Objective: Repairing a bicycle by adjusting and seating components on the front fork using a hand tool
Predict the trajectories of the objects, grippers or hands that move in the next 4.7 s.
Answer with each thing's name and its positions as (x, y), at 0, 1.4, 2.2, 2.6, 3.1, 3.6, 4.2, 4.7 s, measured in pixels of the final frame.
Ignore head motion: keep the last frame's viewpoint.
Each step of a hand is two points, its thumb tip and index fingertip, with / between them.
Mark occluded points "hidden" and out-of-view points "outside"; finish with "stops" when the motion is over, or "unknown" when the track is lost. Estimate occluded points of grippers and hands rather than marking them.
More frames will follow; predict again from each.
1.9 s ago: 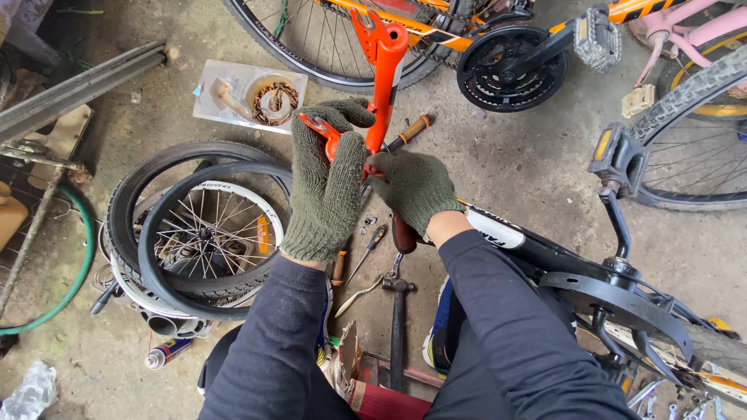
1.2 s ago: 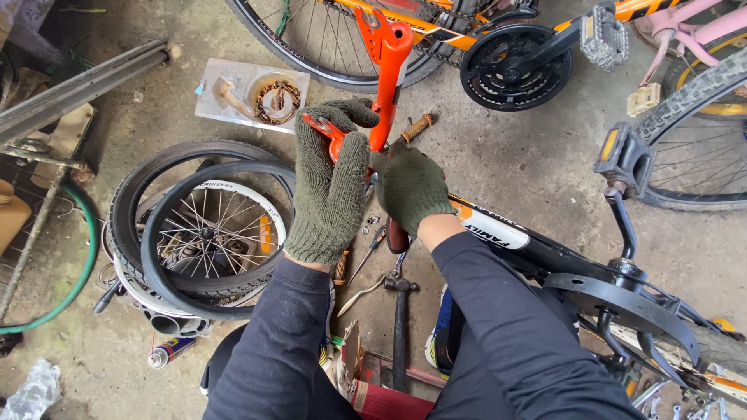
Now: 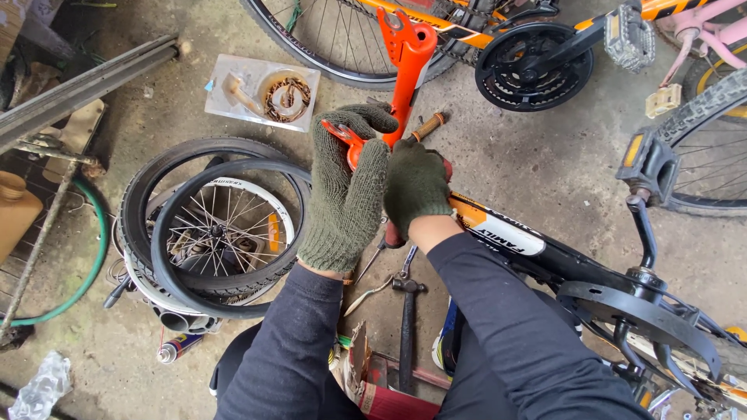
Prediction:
orange bicycle front fork: (400, 108) (399, 111) (404, 111) (407, 140) (397, 122) (402, 117) (410, 118) (409, 142)
dark red rag: (394, 231) (393, 214) (390, 223) (445, 275) (479, 321) stops
left hand: (387, 136)/(369, 118) (381, 140)/(370, 118) (387, 140)/(375, 107) (384, 150)/(385, 129) (377, 146)/(385, 106) (363, 137)/(358, 97) (348, 146)/(339, 117) (389, 150)/(384, 125)
right hand: (386, 193)/(410, 144) (383, 164)/(394, 146) (395, 200)/(400, 174) (414, 223)/(416, 228) (408, 255)/(427, 241) (368, 300)/(363, 293) (378, 284)/(377, 289) (414, 249)/(418, 251)

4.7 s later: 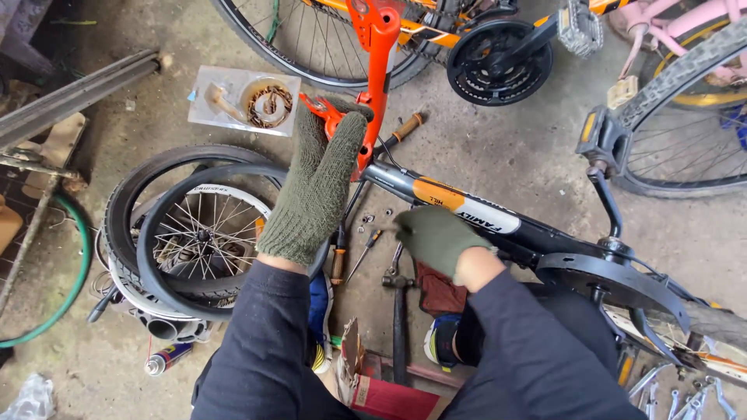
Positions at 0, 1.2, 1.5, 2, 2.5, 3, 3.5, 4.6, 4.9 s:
orange bicycle front fork: (375, 113) (375, 95) (374, 97) (376, 97) (379, 100) (379, 100) (378, 100) (375, 96) (375, 94)
white and green toothbrush: hidden (385, 127) (366, 148) (372, 138) (393, 138) (399, 115) (395, 132) (357, 131) hidden
left hand: (355, 120)/(352, 100) (357, 131)/(362, 115) (359, 136)/(363, 118) (360, 139)/(363, 119) (358, 137)/(360, 119) (354, 138)/(356, 123) (352, 136)/(360, 115) (359, 139)/(362, 123) (359, 136)/(364, 119)
right hand: (398, 230)/(403, 233) (402, 153)/(405, 149) (390, 173)/(389, 157) (408, 175)/(399, 163) (407, 209)/(410, 188) (420, 196)/(419, 180) (412, 141)/(397, 111) (391, 182)/(378, 176) (435, 186)/(418, 171)

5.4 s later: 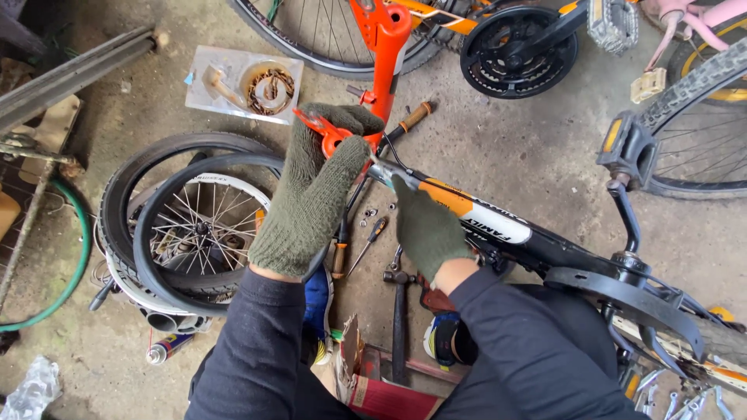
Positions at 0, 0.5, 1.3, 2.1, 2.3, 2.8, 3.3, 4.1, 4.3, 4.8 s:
white and green toothbrush: (392, 177) (394, 183) (394, 192) (391, 180) (396, 180) (386, 185) (399, 174) (388, 186) (388, 166) (395, 173)
right hand: (407, 211)/(402, 178) (404, 209)/(407, 182) (404, 221)/(404, 186) (403, 201)/(405, 182) (407, 206)/(415, 181) (402, 212)/(402, 197) (416, 194)/(413, 181) (405, 208)/(404, 190) (402, 191)/(399, 170) (408, 203)/(410, 187)

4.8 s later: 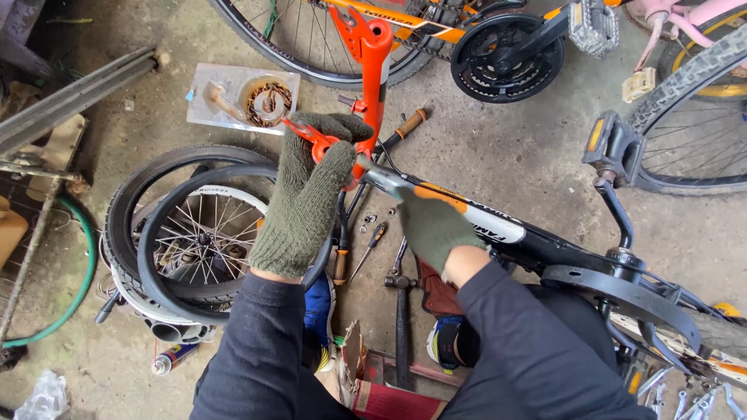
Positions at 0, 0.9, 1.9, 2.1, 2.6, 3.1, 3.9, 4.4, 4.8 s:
white and green toothbrush: (390, 181) (403, 171) (382, 161) (382, 160) (383, 153) (379, 154) (375, 147) (386, 137) (386, 149)
left hand: (344, 154)/(353, 132) (344, 156)/(347, 138) (348, 156)/(358, 133) (353, 155)/(352, 137) (349, 157)/(355, 135) (353, 157)/(357, 134) (364, 147)/(343, 119) (363, 137)/(340, 113) (364, 141)/(345, 114)
right hand: (403, 209)/(405, 194) (424, 191)/(413, 161) (400, 158)/(388, 131) (394, 158)/(385, 153) (380, 157)/(377, 146) (379, 151)/(374, 157) (360, 144)/(372, 146) (372, 139)/(377, 130) (361, 141)/(379, 149)

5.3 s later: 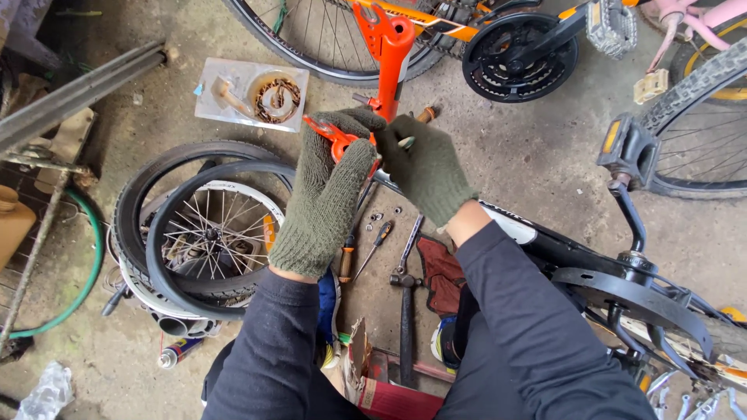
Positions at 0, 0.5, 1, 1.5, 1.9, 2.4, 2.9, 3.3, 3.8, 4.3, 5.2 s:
white and green toothbrush: (402, 145) (378, 155) (383, 156) (388, 157) (405, 147) (391, 145) (393, 128) (386, 144) (398, 133) (390, 138) hidden
left hand: (367, 152)/(371, 136) (374, 132)/(364, 123) (381, 138)/(367, 114) (366, 142)/(356, 120) (365, 144)/(361, 124) (369, 128)/(364, 131) (376, 142)/(361, 112) (375, 147)/(362, 116) (378, 142)/(359, 108) (373, 147)/(364, 125) (372, 142)/(360, 117)
right hand: (383, 129)/(390, 146) (361, 158)/(341, 121) (401, 117)/(386, 135) (392, 135)/(384, 110) (384, 125)/(406, 127) (392, 134)/(387, 150) (386, 129)/(383, 106) (369, 155)/(363, 125) (391, 138)/(391, 128) (373, 147)/(365, 135) (357, 129)/(357, 114)

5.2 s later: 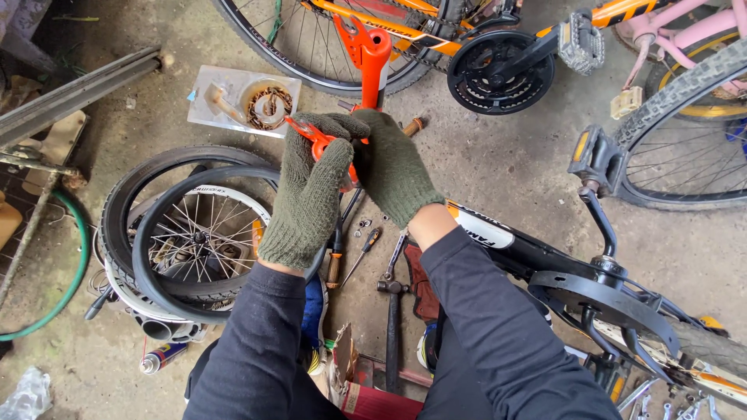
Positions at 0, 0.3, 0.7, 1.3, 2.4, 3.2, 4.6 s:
left hand: (356, 139)/(346, 116) (354, 134)/(348, 127) (349, 138)/(362, 135) (367, 149)/(347, 118) (360, 156)/(357, 143) (358, 143)/(352, 123) (355, 136)/(347, 112)
right hand: (344, 129)/(344, 114) (350, 148)/(329, 120) (346, 123)/(350, 118) (347, 154)/(353, 127) (351, 141)/(354, 116) (348, 136)/(347, 118) (347, 139)/(341, 112)

